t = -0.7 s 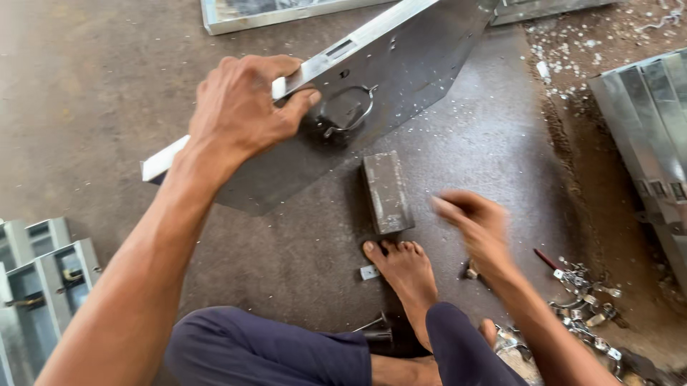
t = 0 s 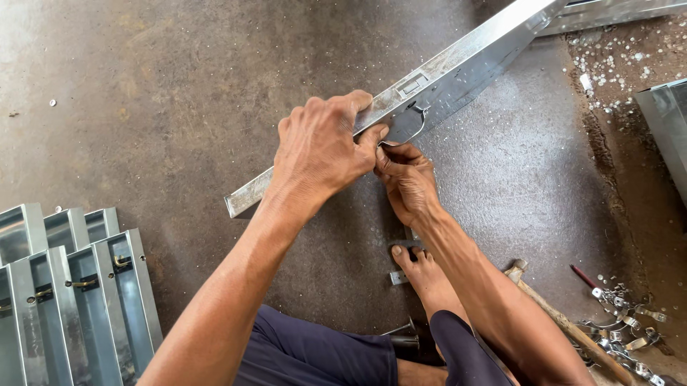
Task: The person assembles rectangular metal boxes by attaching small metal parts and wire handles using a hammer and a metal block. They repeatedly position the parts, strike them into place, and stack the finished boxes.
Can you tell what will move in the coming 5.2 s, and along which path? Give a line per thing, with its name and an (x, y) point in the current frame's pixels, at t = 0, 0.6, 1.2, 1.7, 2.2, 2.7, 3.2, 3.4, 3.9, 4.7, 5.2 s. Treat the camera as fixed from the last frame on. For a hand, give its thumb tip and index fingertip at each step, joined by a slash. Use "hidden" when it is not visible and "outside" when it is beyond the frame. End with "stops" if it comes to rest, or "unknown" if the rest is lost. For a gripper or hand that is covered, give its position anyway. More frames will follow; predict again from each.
shiny rectangular metal box tray: (413, 102) (442, 196) (450, 190) (449, 185) (452, 185) (456, 184) (464, 185) (462, 185) (459, 189) (448, 166) (444, 164)
wooden-handled hammer: (564, 320) (564, 320) (564, 320) (557, 322) (504, 278) (516, 266) (570, 298) (502, 257) (558, 344) (512, 259) (475, 233)
left hand: (382, 131)/(369, 128) (436, 284)/(456, 244) (427, 282)/(457, 241) (432, 266)/(459, 237) (442, 260)/(463, 235) (433, 262)/(462, 239) (432, 264)/(462, 236) (431, 256)/(459, 233) (431, 274)/(464, 235) (408, 247)/(445, 219) (411, 246)/(445, 219)
right hand: (379, 152)/(384, 145) (486, 261)/(475, 248) (469, 264)/(465, 251) (584, 354)/(604, 339) (531, 328)/(527, 334) (528, 310)/(517, 309) (544, 313)/(534, 296) (536, 306)/(534, 300) (544, 358)/(539, 351) (527, 307)/(524, 320) (496, 270)/(500, 278)

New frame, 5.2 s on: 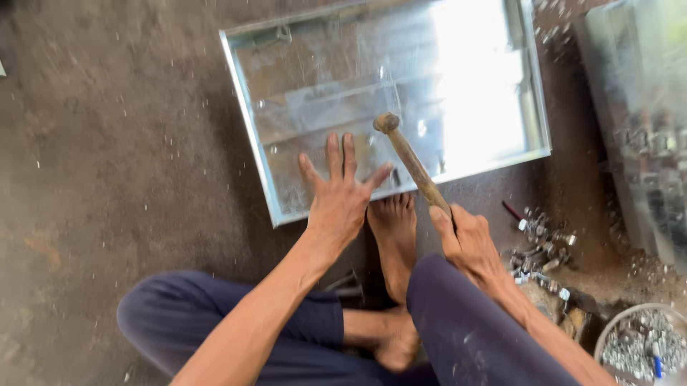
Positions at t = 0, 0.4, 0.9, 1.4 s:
shiny rectangular metal box tray: (386, 102) (391, 102) (394, 98) (336, 118)
wooden-handled hammer: (421, 178) (555, 191) (424, 194) (475, 266)
left hand: (355, 197)/(389, 165) (355, 197)/(388, 166) (353, 199)/(389, 162) (327, 215)/(333, 201)
right hand: (441, 215)/(445, 222) (475, 232)/(472, 230) (448, 244)/(445, 234) (547, 239)/(548, 232)

